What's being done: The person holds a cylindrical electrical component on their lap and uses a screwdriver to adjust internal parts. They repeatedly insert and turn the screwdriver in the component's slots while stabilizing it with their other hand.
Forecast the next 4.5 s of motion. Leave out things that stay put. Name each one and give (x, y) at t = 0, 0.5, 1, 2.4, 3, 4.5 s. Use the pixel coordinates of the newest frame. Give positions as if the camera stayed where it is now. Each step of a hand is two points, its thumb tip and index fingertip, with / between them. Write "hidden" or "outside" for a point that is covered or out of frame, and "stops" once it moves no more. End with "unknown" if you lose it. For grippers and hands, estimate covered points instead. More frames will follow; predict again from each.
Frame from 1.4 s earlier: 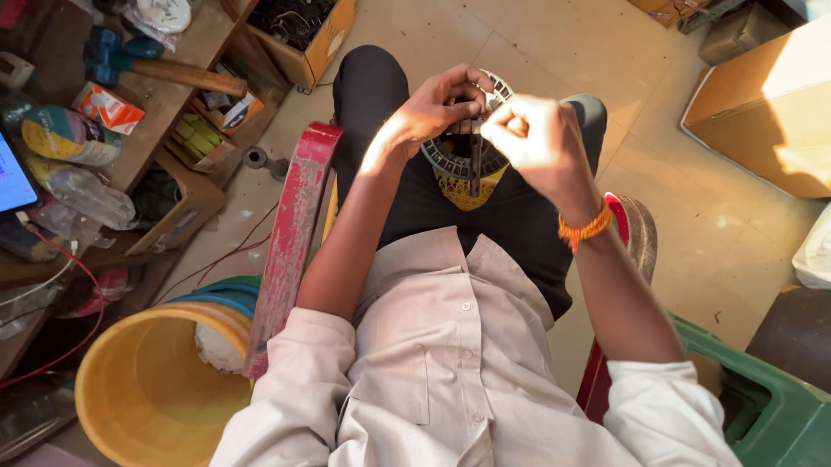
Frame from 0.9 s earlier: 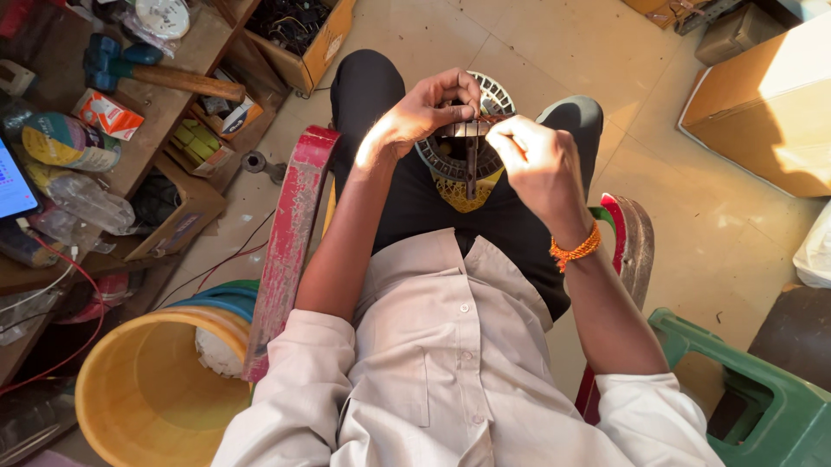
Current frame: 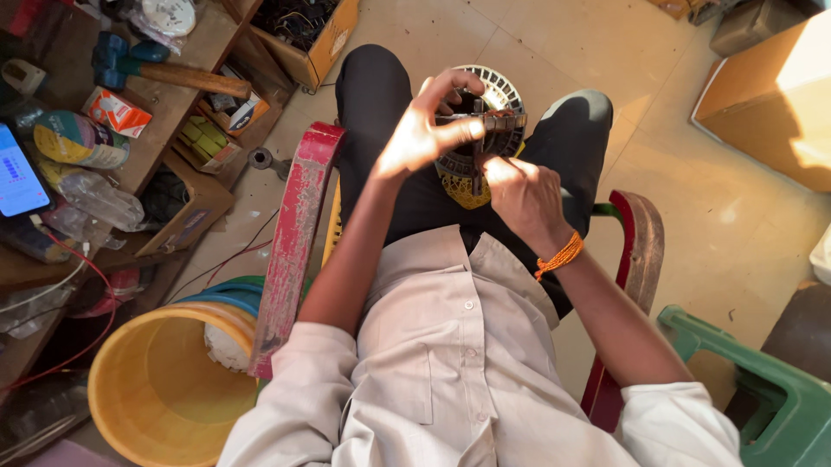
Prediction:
left hand: (482, 127)/(477, 98) (488, 137)/(490, 110) (489, 137)/(488, 114) (494, 133)/(492, 108) (484, 138)/(478, 116) (478, 122)/(479, 96)
right hand: (496, 173)/(492, 171) (528, 128)/(529, 127) (502, 78)/(505, 81) (516, 170)/(521, 172) (508, 88)/(517, 90) (480, 165)/(477, 164)

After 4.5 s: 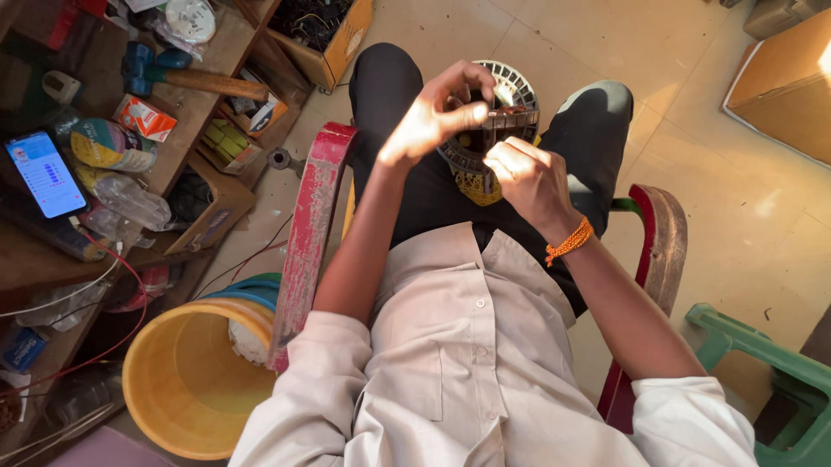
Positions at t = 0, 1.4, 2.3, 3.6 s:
left hand: (492, 117)/(493, 91) (502, 103)/(510, 68) (508, 130)/(506, 104) (499, 100)/(493, 42)
right hand: (494, 160)/(491, 160) (498, 92)/(508, 89) (536, 166)/(539, 165) (503, 84)/(508, 79)

